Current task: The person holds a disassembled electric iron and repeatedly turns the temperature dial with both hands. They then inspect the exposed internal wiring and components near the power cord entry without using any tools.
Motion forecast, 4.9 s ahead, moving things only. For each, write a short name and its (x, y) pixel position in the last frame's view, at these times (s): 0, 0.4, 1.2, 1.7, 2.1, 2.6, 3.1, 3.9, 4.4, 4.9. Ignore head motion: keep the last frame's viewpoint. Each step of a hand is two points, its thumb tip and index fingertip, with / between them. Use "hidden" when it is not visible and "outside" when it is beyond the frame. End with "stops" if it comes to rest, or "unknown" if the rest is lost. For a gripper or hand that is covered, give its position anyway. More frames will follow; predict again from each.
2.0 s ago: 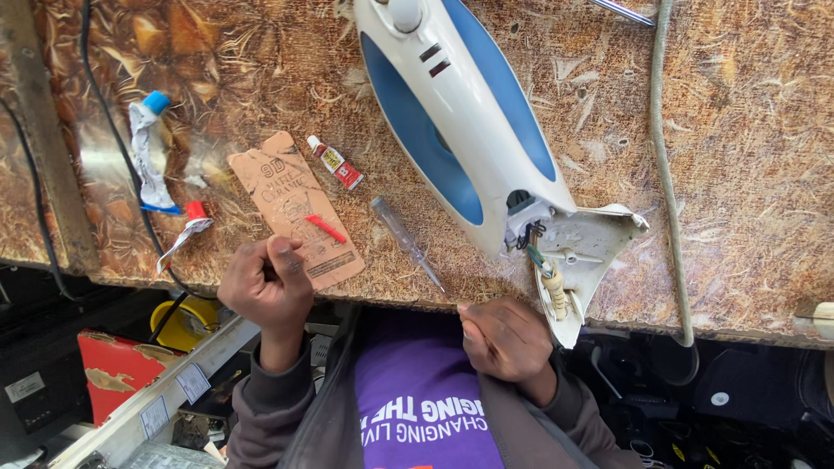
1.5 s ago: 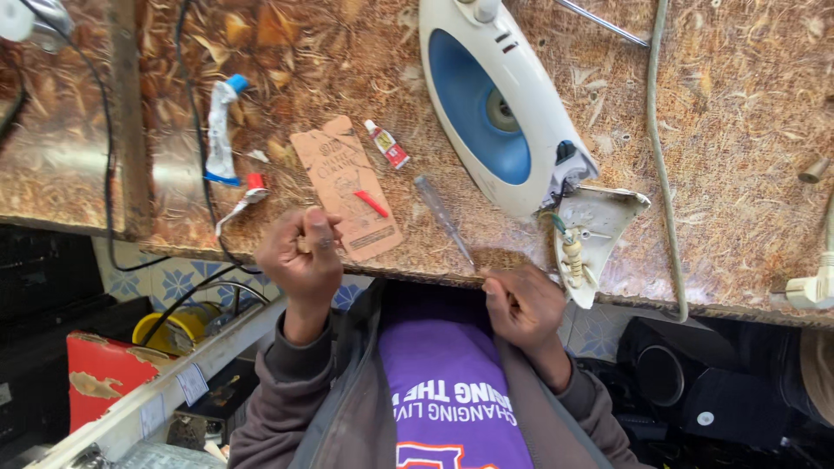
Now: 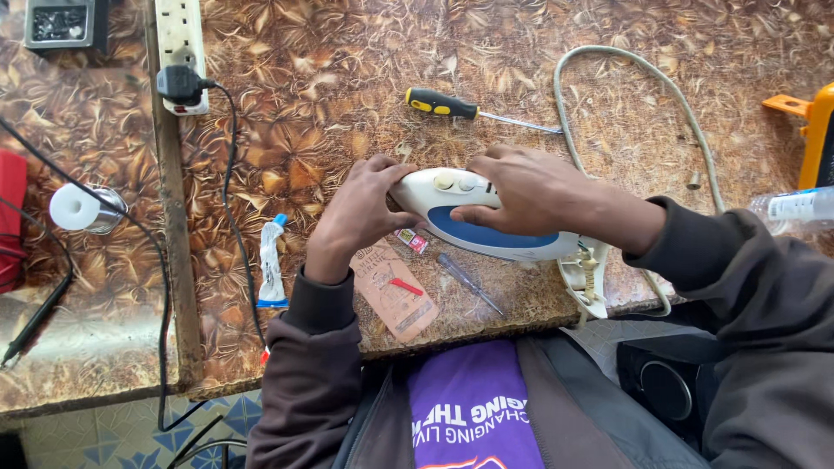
left hand: (418, 224)/(418, 168) (398, 208)/(400, 176) (389, 210)/(393, 194) (400, 205)/(402, 183) (401, 174)/(360, 215) (400, 172)/(385, 201) (402, 171)/(376, 218) (375, 178)/(368, 204) (374, 183)/(360, 205) (400, 171)/(383, 211)
right hand: (457, 216)/(472, 180) (451, 214)/(465, 171) (450, 218)/(452, 173) (451, 221)/(455, 181) (450, 223)/(457, 174) (449, 223)/(457, 175) (441, 211)/(441, 172) (455, 225)/(408, 183) (449, 225)/(408, 187) (441, 224)/(402, 186)

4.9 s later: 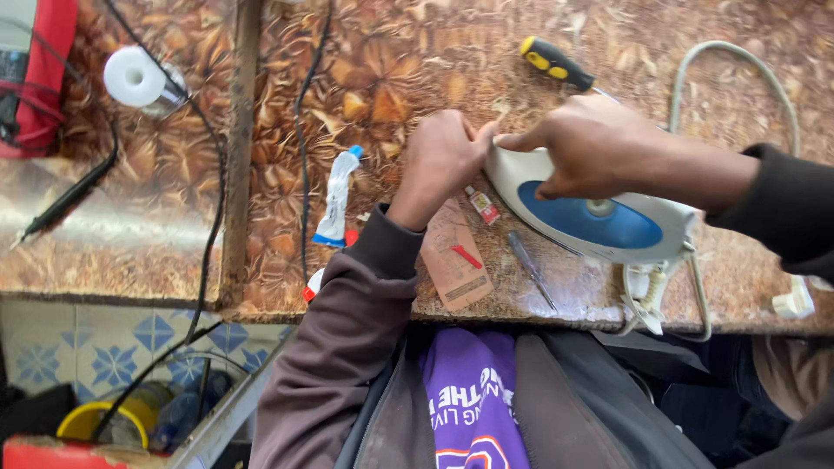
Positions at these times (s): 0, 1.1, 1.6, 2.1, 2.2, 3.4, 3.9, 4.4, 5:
white and blue electric iron: (586, 206) (609, 204) (612, 204) (608, 200) (611, 200) (602, 198) stops
left hand: (500, 124)/(468, 164) (556, 218)/(566, 127) (560, 224)/(568, 124) (556, 219)/(562, 130) (558, 220)/(564, 130) (544, 218)/(555, 127) stops
right hand: (538, 195)/(502, 141) (643, 257)/(708, 185) (645, 255)/(697, 192) (640, 260)/(690, 190) (646, 265)/(695, 187) (638, 274)/(685, 196) stops

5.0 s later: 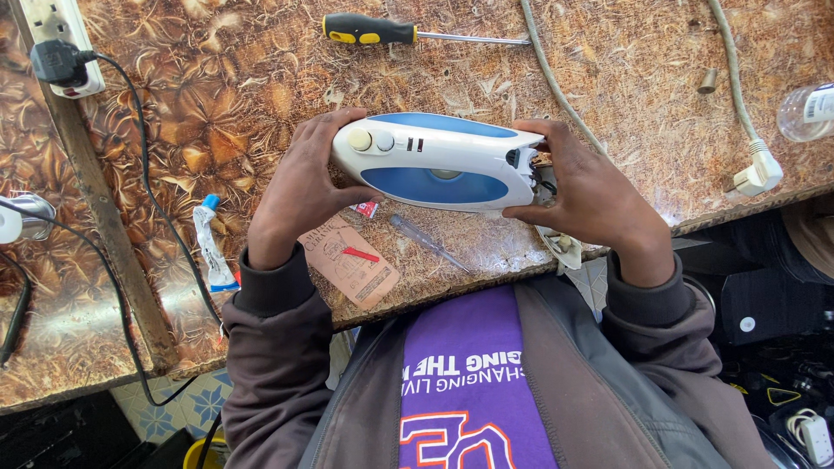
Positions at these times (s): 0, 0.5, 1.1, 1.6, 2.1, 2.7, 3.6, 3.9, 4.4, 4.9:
right hand: (507, 217)/(517, 126) (507, 216)/(517, 123) (507, 217)/(518, 125) (504, 217)/(515, 123) (482, 195)/(487, 87) (412, 178)/(420, 152) (423, 173)/(419, 154) stops

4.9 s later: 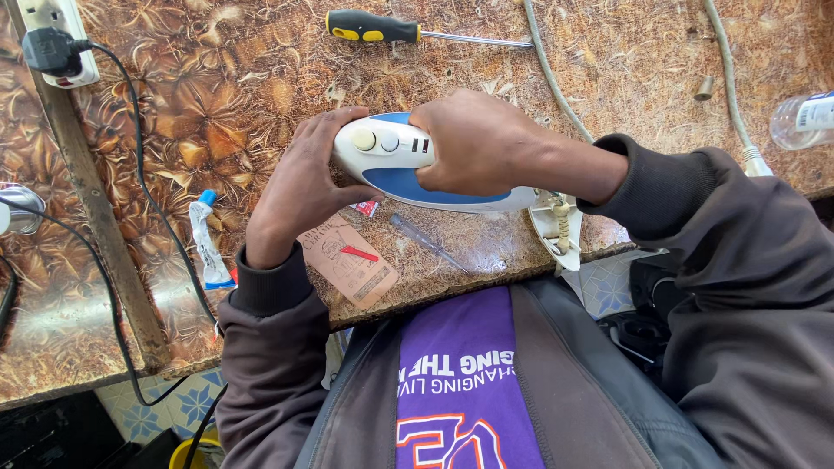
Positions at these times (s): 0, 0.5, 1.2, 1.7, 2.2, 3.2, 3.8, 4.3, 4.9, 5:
left hand: (388, 203)/(367, 112) (382, 202)/(366, 114) (383, 203)/(363, 114) (382, 201)/(363, 113) (381, 203)/(362, 114) (380, 203)/(359, 115) (381, 201)/(360, 114) (393, 207)/(352, 91) (384, 154)/(386, 124) (388, 154)/(385, 126)
right hand: (426, 171)/(415, 150) (423, 173)/(431, 158) (421, 176)/(427, 160) (423, 175)/(429, 159) (422, 176)/(427, 160) (372, 141)/(435, 166) (375, 135)/(440, 174) (369, 130)/(442, 177) (372, 119)/(443, 173) (369, 130)/(439, 172)

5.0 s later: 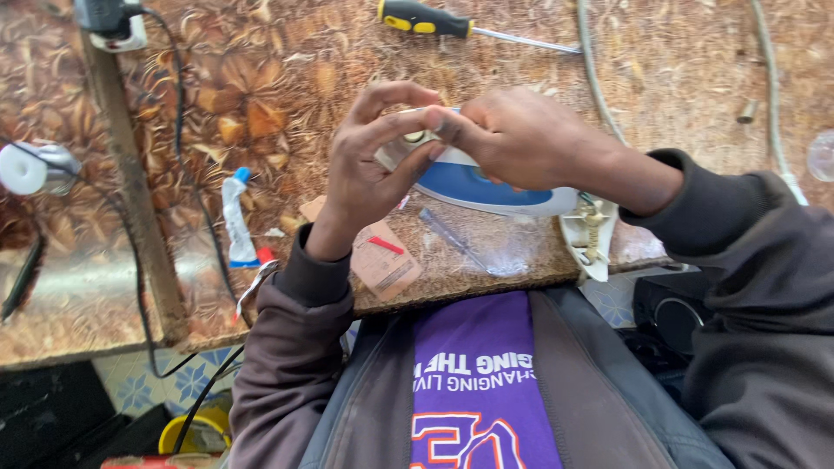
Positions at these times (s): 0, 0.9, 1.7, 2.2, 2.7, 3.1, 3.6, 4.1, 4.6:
right hand: (424, 118)/(486, 168) (428, 117)/(476, 154) (433, 116)/(475, 156) (428, 113)/(470, 151) (427, 115)/(474, 162) (425, 125)/(469, 162) (439, 126)/(473, 163) (438, 129)/(472, 162) (431, 132)/(473, 163)

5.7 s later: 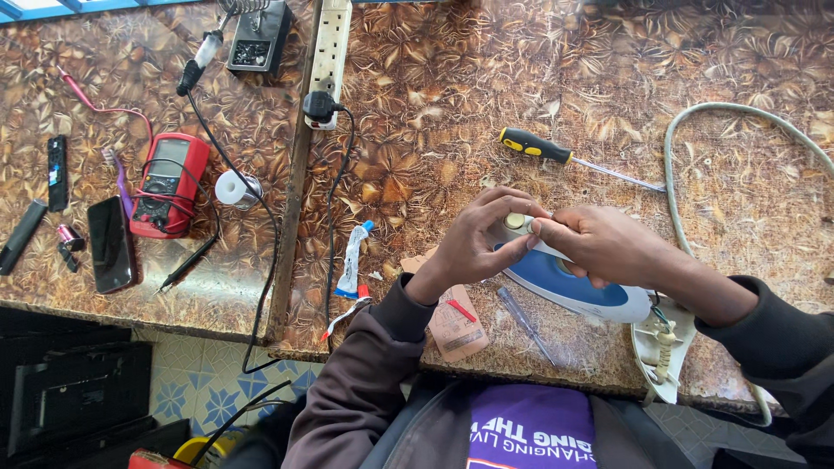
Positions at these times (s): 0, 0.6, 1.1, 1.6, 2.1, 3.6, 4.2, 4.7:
left hand: (537, 239)/(543, 215) (517, 229)/(535, 206) (514, 209)/(525, 204) (519, 208)/(529, 204) (538, 240)/(541, 218) (539, 240)/(541, 215) (541, 238)/(533, 212) (533, 232)/(544, 213)

